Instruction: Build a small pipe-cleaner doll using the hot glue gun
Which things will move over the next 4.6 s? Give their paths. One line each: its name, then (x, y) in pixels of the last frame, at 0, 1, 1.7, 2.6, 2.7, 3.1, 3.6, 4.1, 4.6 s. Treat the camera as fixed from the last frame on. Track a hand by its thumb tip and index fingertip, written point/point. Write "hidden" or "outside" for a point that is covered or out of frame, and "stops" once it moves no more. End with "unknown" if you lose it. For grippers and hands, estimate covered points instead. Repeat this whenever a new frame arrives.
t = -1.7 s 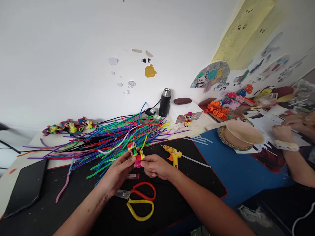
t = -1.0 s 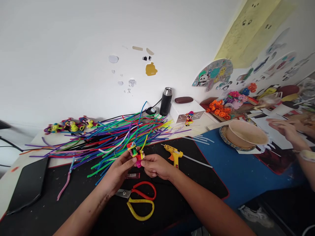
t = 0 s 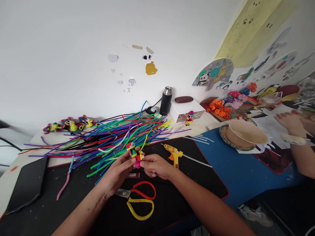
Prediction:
small multicolored pipe-cleaner doll: (135, 155) (134, 155) (134, 157) (133, 157) (133, 157) (134, 149) (138, 146) stops
left hand: (137, 157)/(140, 147) (136, 158)/(136, 152) (135, 157)/(137, 150) (135, 157)/(137, 150) (134, 158)/(136, 151) (136, 160)/(136, 153) (137, 157)/(136, 153) (129, 153)/(126, 149) (138, 154)/(136, 150)
right hand: (140, 164)/(139, 168) (140, 164)/(139, 168) (138, 165)/(138, 170) (138, 166)/(137, 171) (138, 166)/(138, 170) (136, 159)/(137, 160) (137, 157)/(141, 157) stops

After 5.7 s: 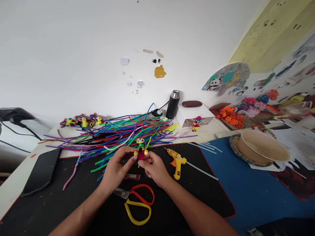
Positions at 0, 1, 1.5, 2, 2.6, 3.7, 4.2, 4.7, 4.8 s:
left hand: (136, 156)/(136, 152) (143, 157)/(148, 153) (142, 157)/(147, 153) (139, 157)/(143, 148) (136, 158)/(133, 154) (136, 154)/(135, 154) stops

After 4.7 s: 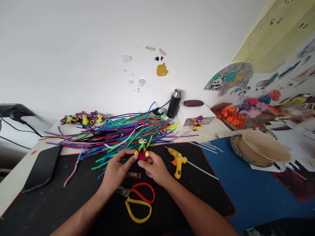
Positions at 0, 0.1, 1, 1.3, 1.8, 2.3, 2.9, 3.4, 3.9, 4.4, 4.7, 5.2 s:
left hand: (138, 154)/(137, 154) (138, 154)/(137, 154) (138, 155)/(137, 153) (138, 155)/(136, 153) (137, 155)/(136, 153) (137, 155)/(136, 153) (137, 155)/(135, 152) (137, 155)/(135, 151) (130, 147)/(133, 144) (133, 151)/(136, 145) (136, 152)/(137, 148) (137, 154)/(136, 154)

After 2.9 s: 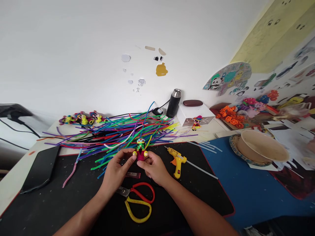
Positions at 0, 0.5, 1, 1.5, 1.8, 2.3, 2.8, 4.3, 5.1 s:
left hand: (136, 155)/(135, 152) (136, 154)/(134, 151) (130, 147)/(133, 144) (132, 151)/(136, 145) (136, 152)/(137, 148) (137, 154)/(136, 154) (137, 155)/(137, 155) (136, 157)/(136, 156) (135, 157)/(137, 156)

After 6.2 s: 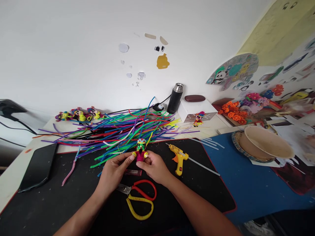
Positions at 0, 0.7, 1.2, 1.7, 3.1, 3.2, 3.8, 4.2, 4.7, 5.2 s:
small multicolored pipe-cleaner doll: (141, 150) (140, 150) (139, 150) (140, 150) (140, 151) (140, 150) (138, 150) (137, 152) (137, 146) (138, 137)
left hand: (136, 156)/(138, 154) (135, 156)/(137, 154) (135, 155)/(135, 155) (134, 155)/(135, 157) (135, 156)/(135, 157) (135, 156)/(135, 157) (131, 153)/(136, 152) (134, 155)/(138, 157) (133, 149)/(137, 152) (134, 139)/(138, 140)
right hand: (135, 164)/(140, 160) (136, 163)/(140, 161) (135, 163)/(141, 161) (136, 164)/(141, 161) (136, 165)/(139, 161) (135, 165)/(139, 161) (136, 163)/(136, 159) (136, 164)/(136, 162) (134, 157)/(137, 158) (135, 146)/(138, 147)

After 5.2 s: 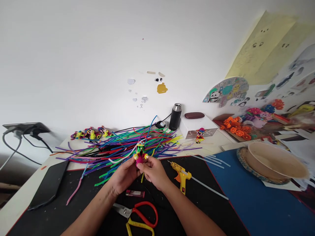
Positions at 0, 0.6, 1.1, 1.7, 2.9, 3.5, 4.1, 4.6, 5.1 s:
small multicolored pipe-cleaner doll: (140, 153) (141, 156) (141, 157) (141, 158) (140, 160) (140, 160) (140, 161) (140, 162) (144, 156)
left hand: (137, 156)/(141, 157) (138, 159)/(142, 159) (139, 161)/(143, 161) (138, 161)/(143, 160) (138, 162)/(143, 161) (138, 163)/(143, 162) (138, 164)/(143, 162) (138, 165)/(143, 164) (133, 163)/(135, 154)
right hand: (137, 163)/(140, 164) (138, 168)/(140, 167) (138, 170)/(140, 169) (138, 172)/(140, 169) (136, 174)/(140, 171) (137, 176)/(140, 171) (137, 176)/(139, 172) (137, 177)/(139, 172) (141, 169)/(145, 168)

